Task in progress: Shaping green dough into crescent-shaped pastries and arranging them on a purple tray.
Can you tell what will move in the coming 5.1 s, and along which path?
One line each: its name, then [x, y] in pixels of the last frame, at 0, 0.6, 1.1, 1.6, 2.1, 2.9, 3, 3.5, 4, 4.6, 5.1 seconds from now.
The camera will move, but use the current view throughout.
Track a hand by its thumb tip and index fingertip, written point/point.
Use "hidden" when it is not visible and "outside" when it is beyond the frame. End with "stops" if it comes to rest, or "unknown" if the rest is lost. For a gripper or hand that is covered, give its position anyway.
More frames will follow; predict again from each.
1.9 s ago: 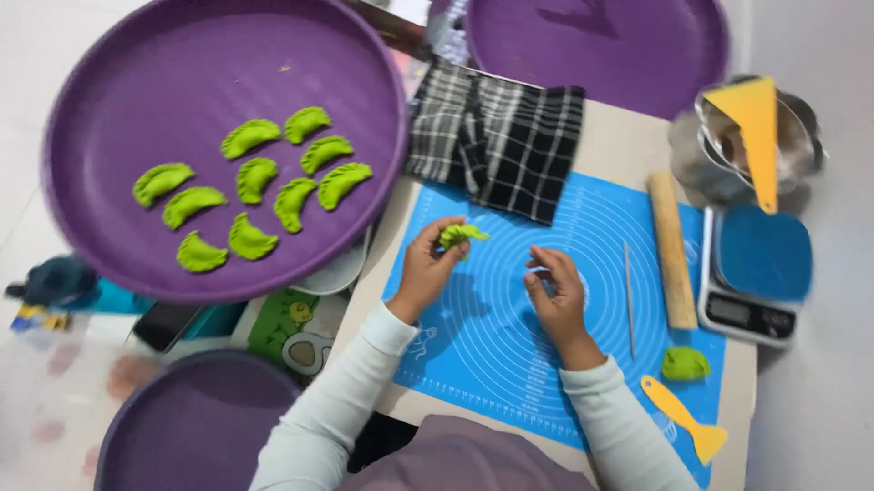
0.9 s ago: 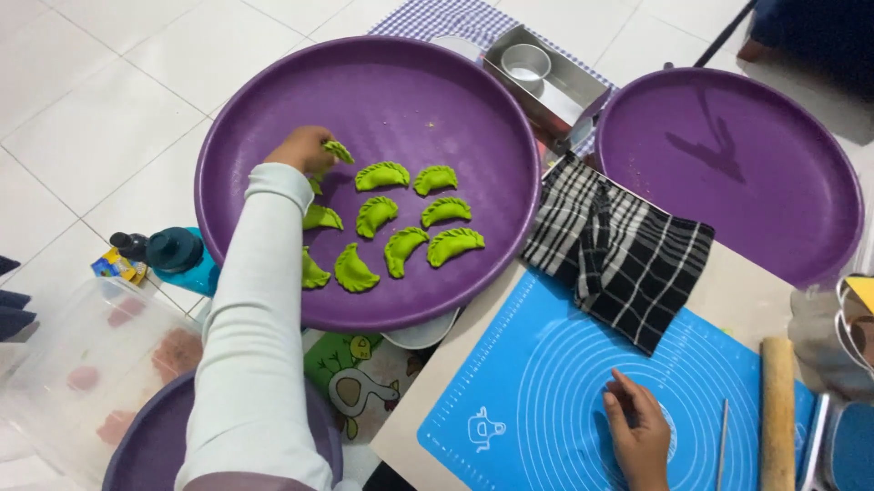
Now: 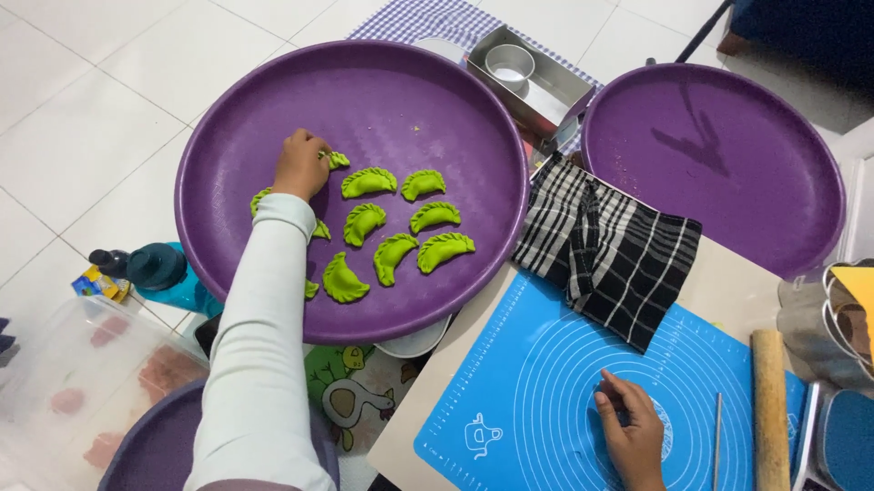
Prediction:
green crescent pastry: [332, 160] [338, 166] [347, 183] stops
black and white checked cloth: [605, 250] [605, 250] [605, 250] [583, 245] [589, 227] [585, 233] stops
piece of green dough: hidden hidden hidden hidden [649, 325] [626, 306] [626, 305] [637, 347] [650, 394] [649, 400] [665, 416]
left hand: [324, 157]/[329, 152] [332, 171]/[345, 152] [615, 352]/[632, 320] [638, 342]/[642, 316] [576, 244]/[568, 221] [617, 307]/[609, 288] [618, 306]/[609, 286] [646, 346]/[631, 335] [642, 399]/[637, 373] [643, 399]/[636, 391] [655, 416]/[655, 394]
right hand: [600, 395]/[603, 371] [601, 397]/[603, 374] [653, 400]/[653, 384] [684, 406]/[688, 390] [691, 401]/[693, 384] [686, 398]/[687, 382] [686, 399]/[687, 383] [644, 388]/[658, 368] [644, 390]/[635, 375] [654, 396]/[644, 373] [655, 399]/[648, 389]

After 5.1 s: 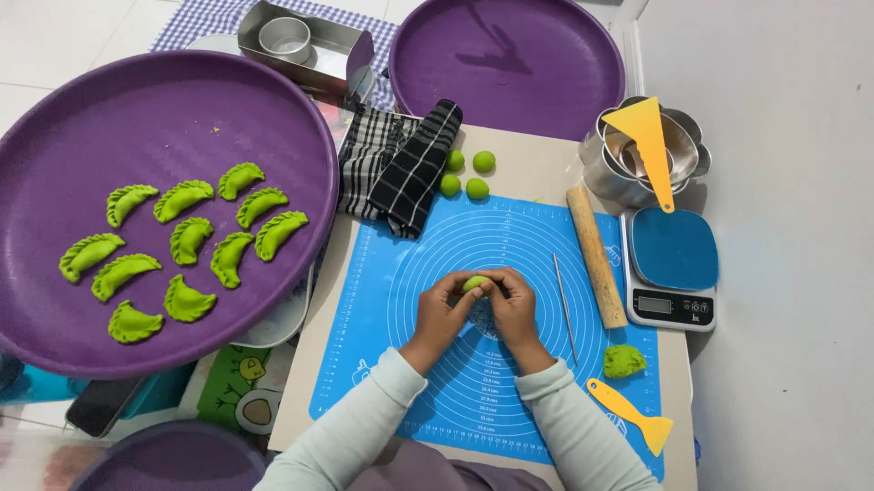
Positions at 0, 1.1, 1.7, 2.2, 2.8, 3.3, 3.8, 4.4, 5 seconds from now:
piece of green dough: [477, 284] [468, 286] [470, 283] [474, 286] [490, 309] stops
left hand: [484, 289]/[480, 272] [472, 283]/[471, 280] [476, 288]/[464, 269] [470, 288]/[472, 283] [497, 314]/[488, 313] [505, 320]/[490, 300] [499, 313]/[493, 303] [488, 302]/[483, 308] [496, 313]/[494, 300]
right hand: [481, 276]/[477, 271] [473, 285]/[468, 283] [482, 278]/[474, 273] [500, 284]/[482, 263] [502, 284]/[493, 298] [504, 278]/[498, 294] [520, 274]/[504, 302] [518, 274]/[492, 286] [501, 273]/[503, 309]

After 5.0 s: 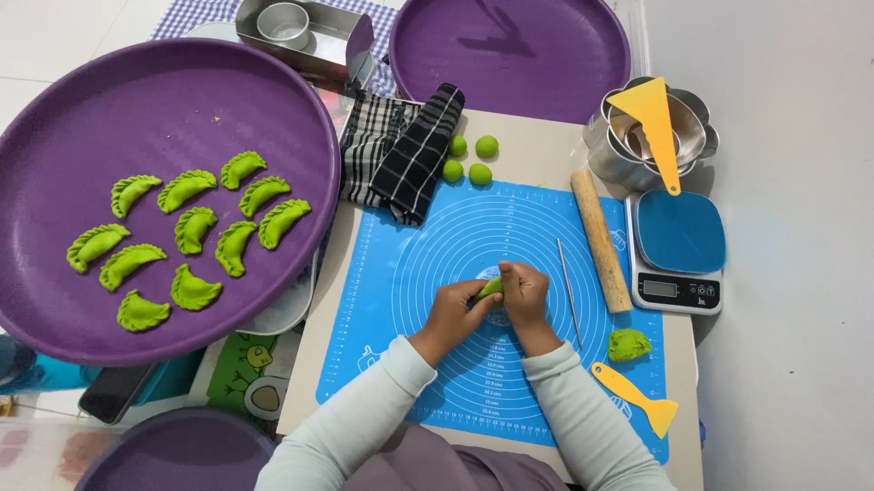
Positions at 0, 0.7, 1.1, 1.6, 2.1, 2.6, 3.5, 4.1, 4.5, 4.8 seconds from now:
left hand: [500, 297]/[498, 285] [497, 288]/[497, 277] [497, 290]/[494, 266] [484, 280]/[483, 271] [483, 275]/[481, 264] [506, 303]/[495, 278] [496, 294]/[495, 288] [499, 294]/[490, 281] [498, 290]/[498, 279] [488, 283]/[492, 275]
right hand: [505, 258]/[507, 294] [507, 260]/[503, 293] [501, 259]/[494, 286] [512, 272]/[489, 254] [489, 268]/[484, 269] [509, 264]/[507, 290] [500, 262]/[495, 286] [507, 260]/[501, 292] [507, 261]/[504, 295] [520, 258]/[491, 277]

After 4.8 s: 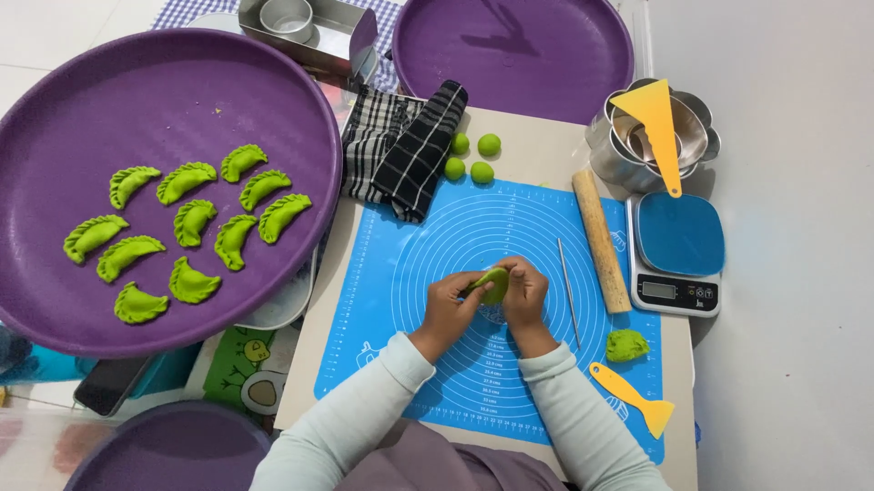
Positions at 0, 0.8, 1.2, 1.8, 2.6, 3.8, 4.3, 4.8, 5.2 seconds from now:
piece of green dough: [492, 284] [475, 268] [479, 272] [477, 280] [476, 271] [475, 276] [477, 279] [473, 278] [470, 281]
left hand: [489, 281]/[493, 273] [477, 274]/[477, 269] [483, 275]/[478, 259] [477, 267]/[476, 265] [476, 272]/[476, 264] [469, 263]/[477, 253] [475, 267]/[481, 260] stops
right hand: [522, 256]/[492, 275] [485, 263]/[482, 253] [486, 263]/[483, 269] [481, 267]/[479, 266] [489, 264]/[476, 254] [483, 268]/[491, 242] [484, 265]/[479, 260] stops

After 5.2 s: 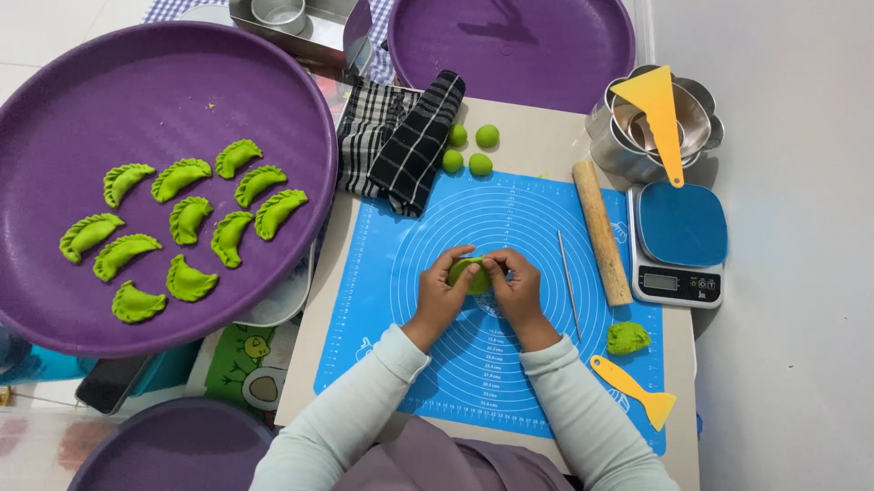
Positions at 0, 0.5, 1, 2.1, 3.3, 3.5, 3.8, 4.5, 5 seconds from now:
left hand: [474, 265]/[475, 249] [464, 258]/[468, 252] [470, 259]/[478, 257] [489, 274]/[485, 258] [477, 270]/[478, 271] [485, 274]/[476, 243] [475, 270]/[485, 267] [485, 282]/[489, 266] [475, 264]/[471, 254]

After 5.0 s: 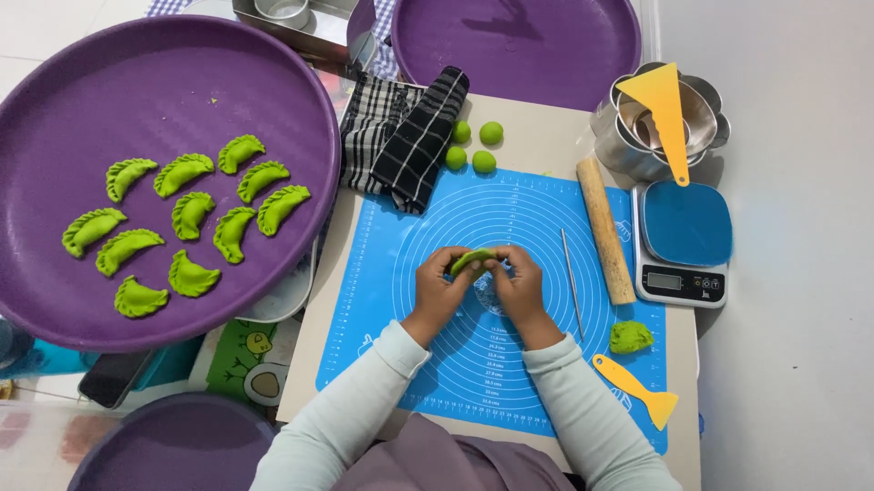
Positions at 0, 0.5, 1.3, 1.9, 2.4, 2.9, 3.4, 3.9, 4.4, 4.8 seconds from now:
piece of green dough: [474, 259] [481, 264] [489, 290] [497, 283] [490, 282] [489, 281] [486, 277] [484, 276] [481, 277] [487, 293]
wooden rolling pin: [605, 230] [605, 230] [605, 230] [605, 230] [605, 230] [605, 230] [601, 230] [603, 230] [588, 216] [492, 281]
left hand: [478, 262]/[474, 252] [475, 265]/[467, 237] [475, 288]/[482, 261] [499, 304]/[506, 273] [511, 314]/[521, 275] [523, 329]/[526, 280] [525, 329]/[514, 285] [532, 338]/[513, 283] [529, 334]/[516, 276] [464, 258]/[443, 215]
right hand: [482, 259]/[486, 252] [498, 245]/[493, 244] [500, 274]/[503, 271] [508, 270]/[503, 266] [524, 258]/[518, 255] [535, 255]/[530, 252] [596, 254]/[614, 244] [597, 262]/[618, 245] [582, 260]/[604, 239] [515, 305]/[509, 278]

